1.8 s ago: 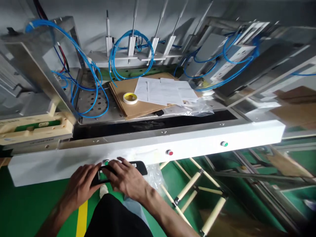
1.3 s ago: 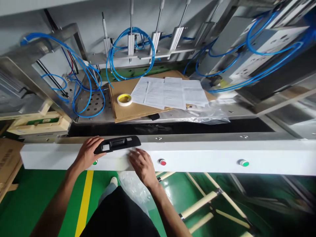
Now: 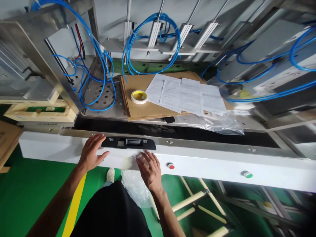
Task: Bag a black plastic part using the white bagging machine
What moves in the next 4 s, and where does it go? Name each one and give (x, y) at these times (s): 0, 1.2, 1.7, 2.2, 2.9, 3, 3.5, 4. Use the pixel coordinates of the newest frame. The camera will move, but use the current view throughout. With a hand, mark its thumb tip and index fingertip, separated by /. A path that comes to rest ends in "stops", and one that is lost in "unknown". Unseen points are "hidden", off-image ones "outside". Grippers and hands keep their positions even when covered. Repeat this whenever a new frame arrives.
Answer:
black plastic panel: (128, 143) (129, 142) (126, 141) (133, 149) (131, 141) (130, 141) (127, 140) (126, 143)
clear plastic bag: hidden (129, 150) (127, 143) (135, 140) (137, 138) (137, 138) (135, 140) (134, 142)
left hand: (107, 149)/(105, 136) (106, 148)/(107, 148) (110, 145)/(112, 140) (123, 151)/(127, 142) (125, 149)/(129, 142) (125, 148)/(129, 141) (123, 144)/(127, 136) (123, 145)/(127, 138)
right hand: (139, 161)/(137, 158) (144, 149)/(142, 149) (143, 142)/(139, 141) (142, 151)/(142, 140) (135, 146)/(131, 139) (133, 144)/(131, 137) (127, 136)/(132, 134) (128, 134)/(132, 130)

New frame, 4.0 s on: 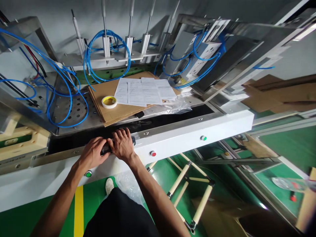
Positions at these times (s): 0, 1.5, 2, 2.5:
black plastic panel: (110, 147) (123, 170) outside hidden
clear plastic bag: (116, 144) (130, 161) outside hidden
left hand: (107, 150)/(108, 142) (118, 182)/(119, 174) unknown
right hand: (108, 138)/(111, 133) (119, 170)/(120, 166) outside/(184, 204) unknown

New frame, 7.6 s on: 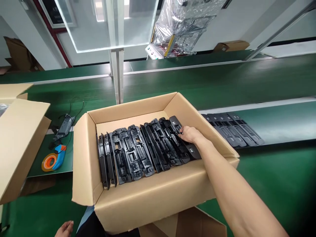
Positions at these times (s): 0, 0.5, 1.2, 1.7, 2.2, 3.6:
black plastic panel: (184, 137) (185, 137) (167, 130) outside outside outside
right hand: (179, 135)/(179, 131) (181, 137)/(182, 133) (170, 124)/(167, 127) (53, 225)/(73, 228) outside outside

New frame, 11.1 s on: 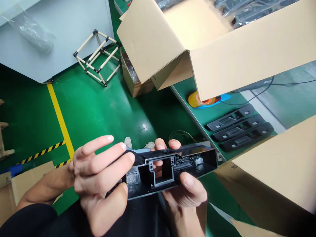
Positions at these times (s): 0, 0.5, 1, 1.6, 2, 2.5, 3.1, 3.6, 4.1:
black plastic panel: (163, 171) (133, 138) (88, 85) (52, 45) (15, 33) outside outside stops
left hand: (115, 174)/(121, 191) (94, 135)/(98, 139) (63, 100)/(65, 96) (32, 49)/(41, 57) (2, 39)/(14, 44) (20, 40)/(4, 33) (12, 40)/(3, 33) outside outside
right hand: (186, 177)/(174, 147) (129, 142)/(132, 126) (83, 84)/(86, 79) (59, 47)/(48, 42) (23, 35)/(25, 31) outside outside unknown

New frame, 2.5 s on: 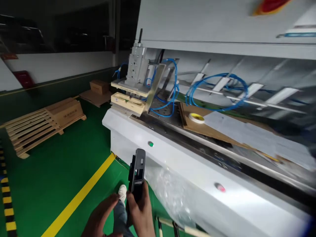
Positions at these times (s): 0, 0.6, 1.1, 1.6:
black plastic panel: (136, 181) (131, 102) stops
left hand: (117, 231)/(115, 199) (121, 151)/(123, 140) (118, 113)/(120, 110) (123, 101)/(124, 96)
right hand: (129, 188)/(134, 178) (132, 105)/(133, 99) unknown

